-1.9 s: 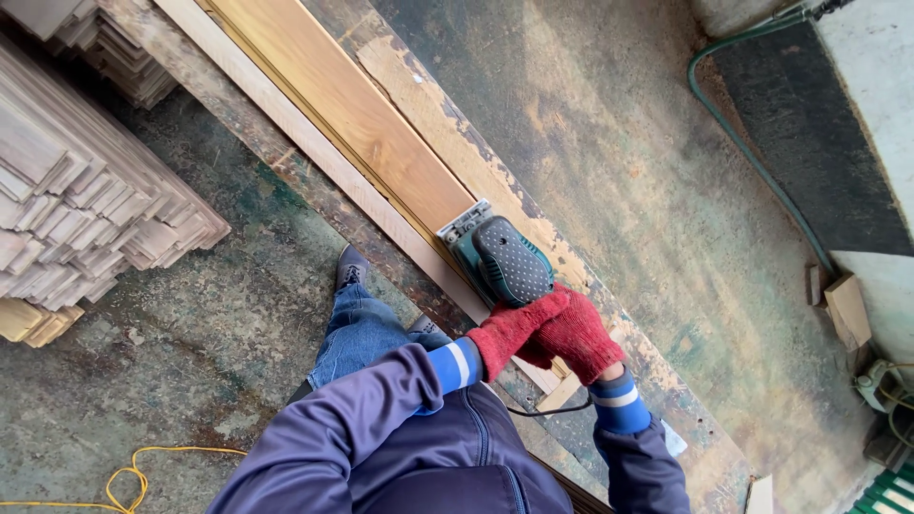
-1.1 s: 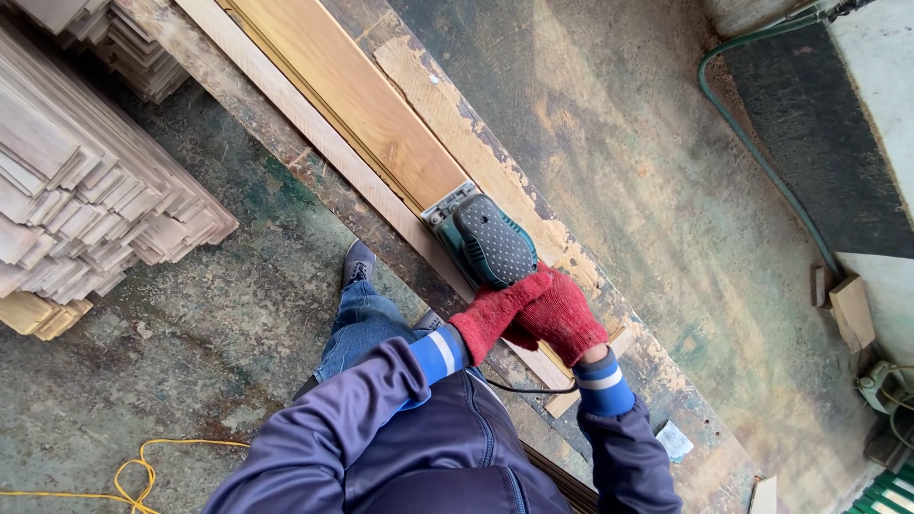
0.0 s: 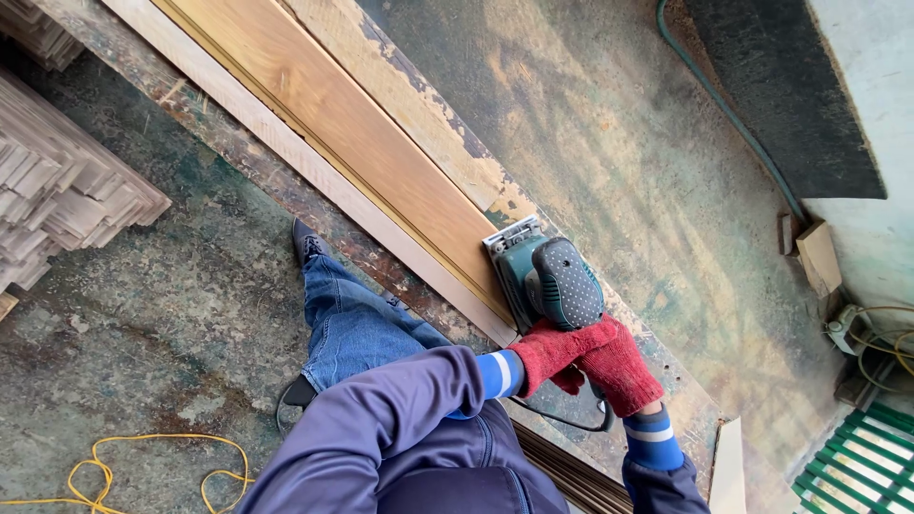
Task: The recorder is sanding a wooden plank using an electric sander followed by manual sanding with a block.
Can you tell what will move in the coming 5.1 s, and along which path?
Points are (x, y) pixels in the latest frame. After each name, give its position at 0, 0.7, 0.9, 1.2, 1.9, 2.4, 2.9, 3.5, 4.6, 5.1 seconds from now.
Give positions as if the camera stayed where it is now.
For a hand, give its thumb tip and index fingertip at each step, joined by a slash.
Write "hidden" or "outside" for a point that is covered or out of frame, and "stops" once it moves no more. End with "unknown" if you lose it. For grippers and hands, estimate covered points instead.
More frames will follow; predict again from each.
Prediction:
teal electric sander: (551, 280) (500, 239) (469, 216) (414, 183) (412, 189) (471, 225) (540, 264) (549, 288) (444, 228) (361, 161)
left hand: (613, 327)/(590, 343) (558, 283)/(547, 300) (530, 250)/(514, 277) (478, 210)/(468, 248) (481, 226)/(455, 253) (540, 265)/(516, 302) (603, 307)/(576, 340) (615, 340)/(601, 343) (520, 247)/(500, 272) (440, 176)/(424, 203)
right hand: (566, 334)/(569, 329) (526, 281)/(523, 287) (494, 248)/(497, 261) (438, 229)/(455, 233) (432, 237)/(449, 235) (492, 289)/(504, 294) (561, 315)/(569, 329) (576, 338)/(579, 340) (489, 257)/(484, 265) (392, 200)/(399, 203)

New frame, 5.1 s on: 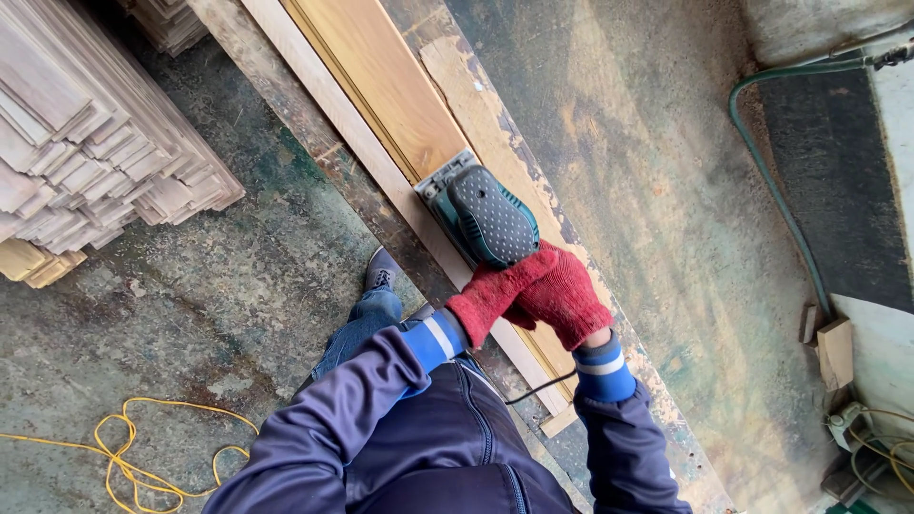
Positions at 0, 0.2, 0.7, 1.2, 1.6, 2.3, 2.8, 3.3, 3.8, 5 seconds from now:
teal electric sander: (481, 214) (465, 181) (457, 163) (496, 231) (555, 308) (626, 395) (602, 388) (553, 335) (494, 256) (579, 351)
left hand: (554, 248)/(515, 255) (535, 219)/(499, 227) (514, 218)/(514, 206) (554, 291)/(553, 276) (623, 364)/(586, 361) (685, 461)/(644, 456) (659, 453)/(623, 446) (616, 386)/(578, 388) (556, 290)/(531, 301) (640, 410)/(609, 423)
right hand: (513, 266)/(514, 267) (494, 229)/(502, 235) (484, 218)/(497, 220) (521, 286)/(529, 283) (577, 372)/(585, 366) (637, 457)/(639, 444) (622, 449)/(622, 447) (581, 403)/(583, 398) (511, 311)/(521, 309) (583, 406)/(593, 399)

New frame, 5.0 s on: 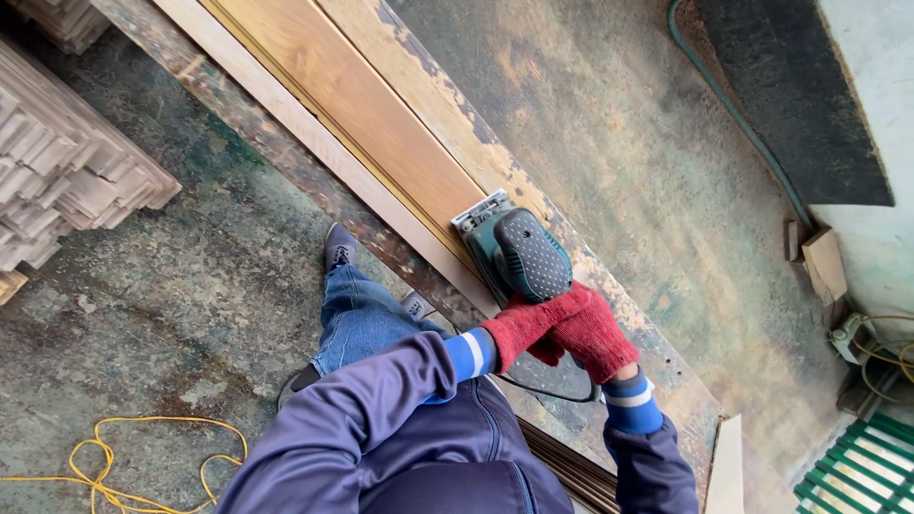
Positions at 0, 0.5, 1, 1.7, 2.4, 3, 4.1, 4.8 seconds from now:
teal electric sander: (517, 253) (553, 273) (493, 227) (373, 115) outside outside outside outside
left hand: (584, 294)/(564, 321) (619, 316)/(598, 330) (563, 265)/(550, 283) (429, 142)/(434, 186) outside/(353, 61) outside outside outside
right hand: (529, 304)/(543, 300) (565, 322)/(577, 315) (516, 287)/(527, 282) (421, 157)/(437, 172) (316, 39)/(345, 45) outside outside outside

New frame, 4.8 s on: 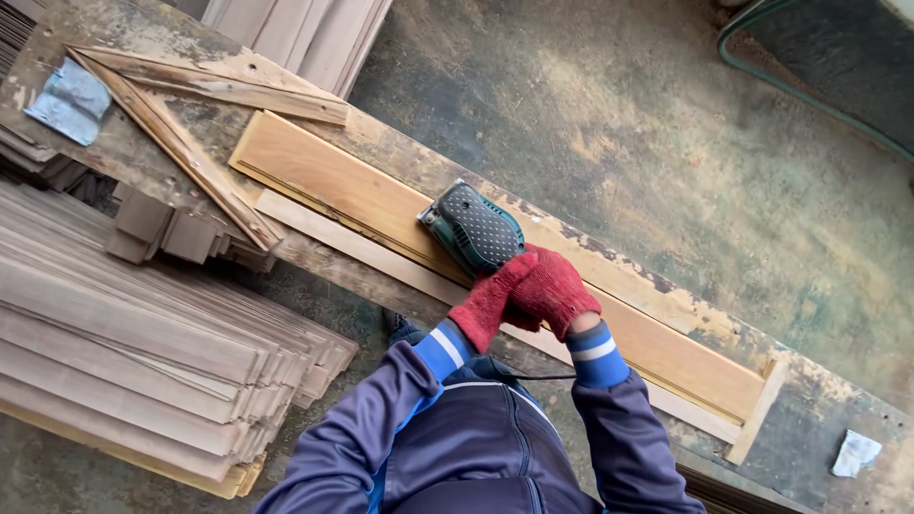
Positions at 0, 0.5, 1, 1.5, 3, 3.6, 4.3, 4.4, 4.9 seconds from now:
teal electric sander: (474, 231) (591, 307) (647, 336) (683, 363) (904, 500) (895, 493) (895, 501) stops
small pale blue sandpaper pad: (855, 454) (855, 454) (855, 454) (855, 454) (855, 454) (855, 454) outside outside (700, 494)
left hand: (539, 259)/(534, 255) (655, 347)/(633, 348) (712, 393)/(679, 380) (759, 417)/(709, 418) outside outside (771, 487)/(750, 471) (768, 494)/(746, 472) (675, 510)/(683, 493)
right hand: (507, 269)/(504, 260) (628, 356)/(625, 354) (707, 386)/(675, 386) (713, 407)/(696, 402) outside outside outside outside outside/(765, 510)

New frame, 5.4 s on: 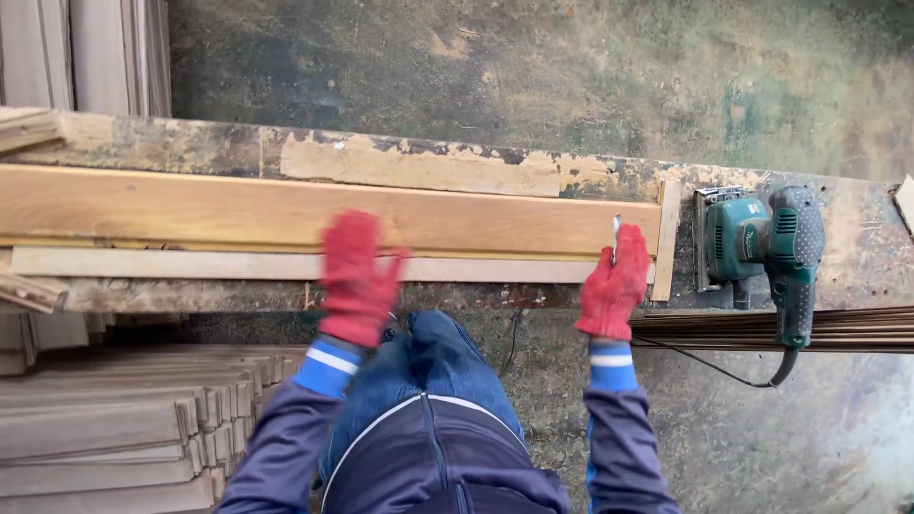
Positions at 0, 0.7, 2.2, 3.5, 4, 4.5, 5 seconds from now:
small pale blue sandpaper pad: (615, 237) (503, 234) (614, 201) (410, 239) (436, 227) (431, 222) (535, 216)
left hand: (412, 250)/(378, 215) (333, 183)/(282, 149) (329, 185)/(283, 150) (342, 190)/(325, 143) (339, 183)/(322, 134) (340, 182)/(322, 138) (350, 189)/(330, 140)
right hand: (607, 247)/(621, 224) (496, 241)/(502, 207) (592, 215)/(616, 194) (386, 260)/(406, 220) (417, 249)/(435, 211) (405, 246)/(429, 208) (526, 225)/(546, 201)

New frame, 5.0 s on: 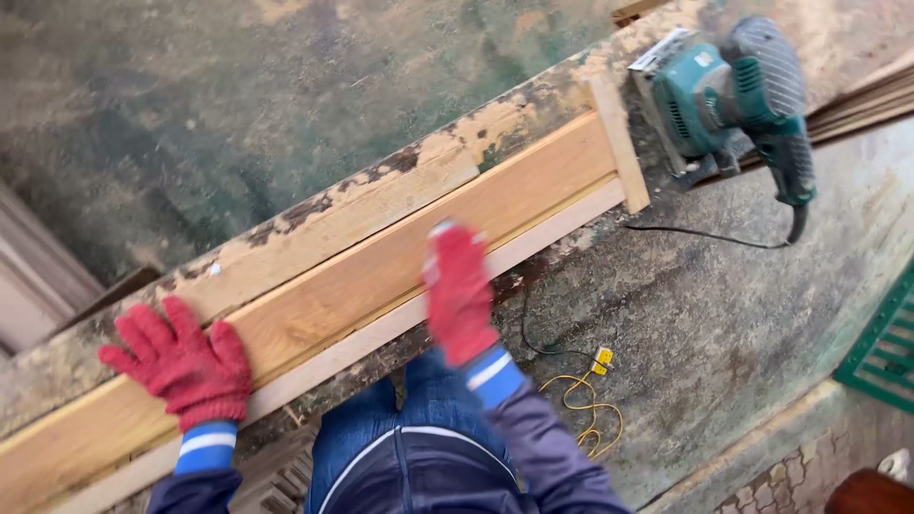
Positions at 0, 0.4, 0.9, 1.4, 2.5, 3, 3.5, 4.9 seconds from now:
small pale blue sandpaper pad: (443, 234) (601, 141) (589, 96) (447, 194) (447, 200) (436, 205) (426, 253) (330, 299)
left hand: (229, 322)/(168, 293) (228, 324)/(169, 295) (227, 325)/(168, 297) (234, 326)/(175, 298) (231, 333)/(175, 306) (234, 328)/(187, 304) (232, 329)/(181, 304) (234, 330)/(176, 306)
right hand: (435, 258)/(443, 222) (579, 164)/(604, 139) (575, 125)/(593, 92) (442, 220)/(431, 197) (428, 242)/(429, 208) (410, 239)/(419, 211) (417, 286)/(420, 257) (359, 313)/(353, 288)

